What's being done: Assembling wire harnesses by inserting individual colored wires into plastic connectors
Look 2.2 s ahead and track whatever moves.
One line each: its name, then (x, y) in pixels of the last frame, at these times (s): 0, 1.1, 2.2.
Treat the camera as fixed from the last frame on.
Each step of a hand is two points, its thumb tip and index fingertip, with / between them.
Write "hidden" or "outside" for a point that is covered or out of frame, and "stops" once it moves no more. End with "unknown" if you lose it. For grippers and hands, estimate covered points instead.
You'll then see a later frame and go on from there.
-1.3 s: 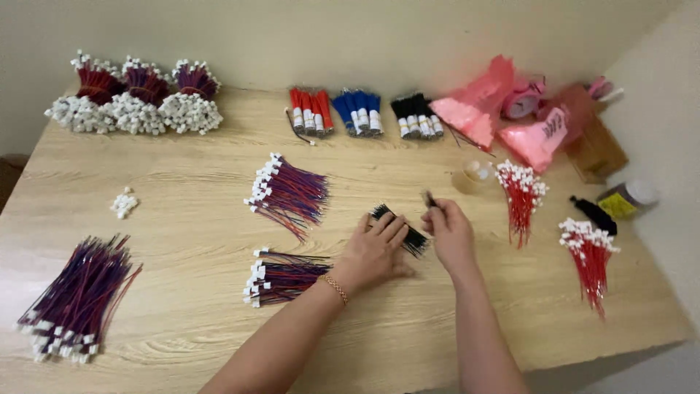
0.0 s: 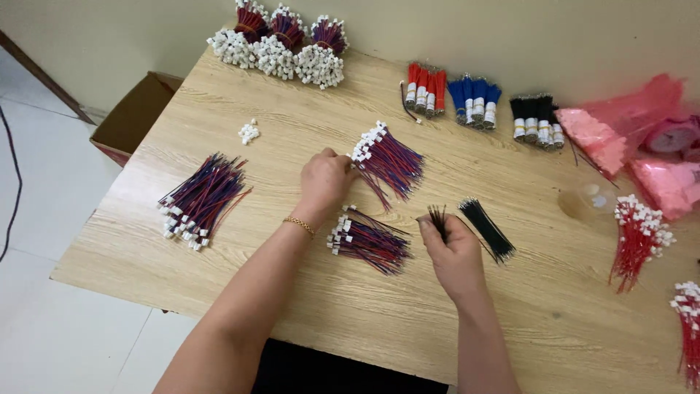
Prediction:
small bunch of black wires: (439, 223) (423, 226) (403, 229)
white connector with red and blue wires: hidden (369, 201) (378, 225)
left hand: (359, 173)/(350, 166) (360, 191)/(361, 173) (376, 214)/(376, 224)
right hand: (422, 225)/(421, 223) (410, 227)/(408, 229) (401, 228)/(400, 222)

